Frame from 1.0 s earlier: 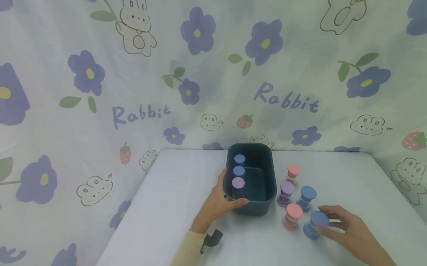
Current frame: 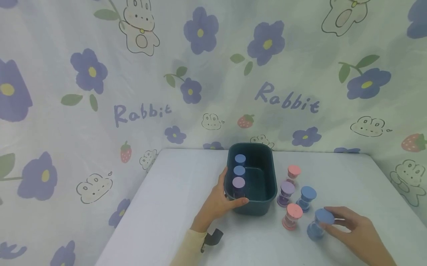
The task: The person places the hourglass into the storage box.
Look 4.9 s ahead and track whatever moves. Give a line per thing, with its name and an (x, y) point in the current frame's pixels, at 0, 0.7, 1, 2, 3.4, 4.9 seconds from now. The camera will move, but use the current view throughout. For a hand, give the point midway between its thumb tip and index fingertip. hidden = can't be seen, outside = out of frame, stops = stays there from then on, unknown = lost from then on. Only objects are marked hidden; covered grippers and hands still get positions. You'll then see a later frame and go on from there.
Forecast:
blue hourglass: (320, 223) (325, 209) (322, 198) (292, 168) (263, 155) (253, 157)
right hand: (315, 219) (323, 204) (321, 194) (291, 161) (258, 146) (246, 148)

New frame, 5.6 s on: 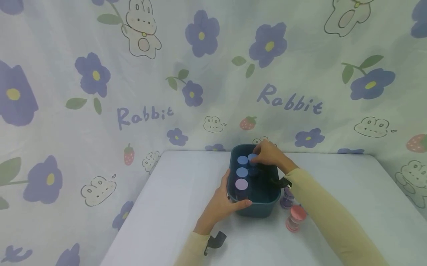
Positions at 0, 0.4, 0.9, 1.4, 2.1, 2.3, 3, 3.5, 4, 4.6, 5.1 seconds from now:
right hand: (245, 157) (247, 159) (247, 161) (246, 161) (250, 157) (254, 152) (289, 159) (299, 173) (299, 185) (302, 195) (304, 197)

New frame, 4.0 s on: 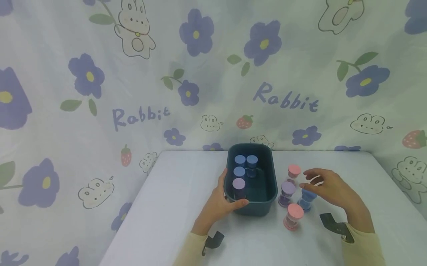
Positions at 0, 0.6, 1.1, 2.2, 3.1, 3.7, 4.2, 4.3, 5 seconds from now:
blue hourglass: (306, 199) (306, 199) (306, 199) (307, 198) (303, 173) (290, 160) (276, 159) (272, 158) (258, 161)
right hand: (296, 183) (299, 193) (300, 195) (299, 193) (298, 168) (285, 153) (271, 151) (267, 151) (251, 154)

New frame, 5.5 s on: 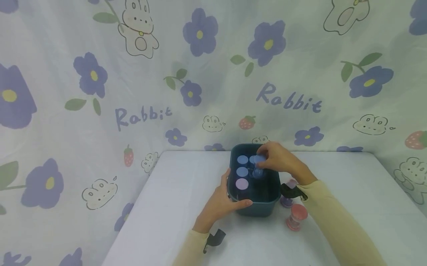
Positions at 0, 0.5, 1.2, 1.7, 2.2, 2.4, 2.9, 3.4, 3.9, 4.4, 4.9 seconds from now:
blue hourglass: (259, 166) (257, 169) (254, 173) (254, 175) stops
right hand: (251, 160) (248, 164) (247, 169) (246, 169) (247, 170) (247, 170) (247, 171) (261, 163) (282, 167) (299, 167) (298, 166)

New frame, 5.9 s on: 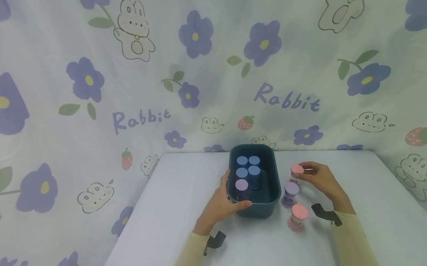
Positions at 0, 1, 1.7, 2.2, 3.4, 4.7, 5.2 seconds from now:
pink hourglass: (295, 175) (298, 173) (302, 168) (297, 166) (271, 170) (257, 177) (255, 181)
right hand: (291, 171) (294, 166) (299, 161) (296, 160) (270, 164) (250, 172) (248, 178)

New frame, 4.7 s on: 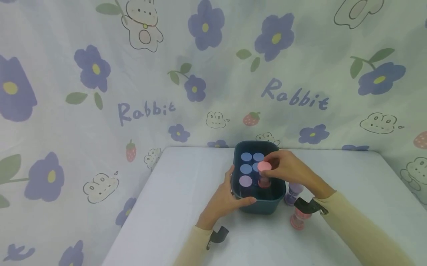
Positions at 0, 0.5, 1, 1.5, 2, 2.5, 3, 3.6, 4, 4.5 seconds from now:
pink hourglass: (264, 175) (262, 179) (260, 182) stops
right hand: (256, 169) (254, 176) (251, 178) (251, 180) (250, 178) (252, 180) (252, 179) (252, 178) (263, 166) (292, 165)

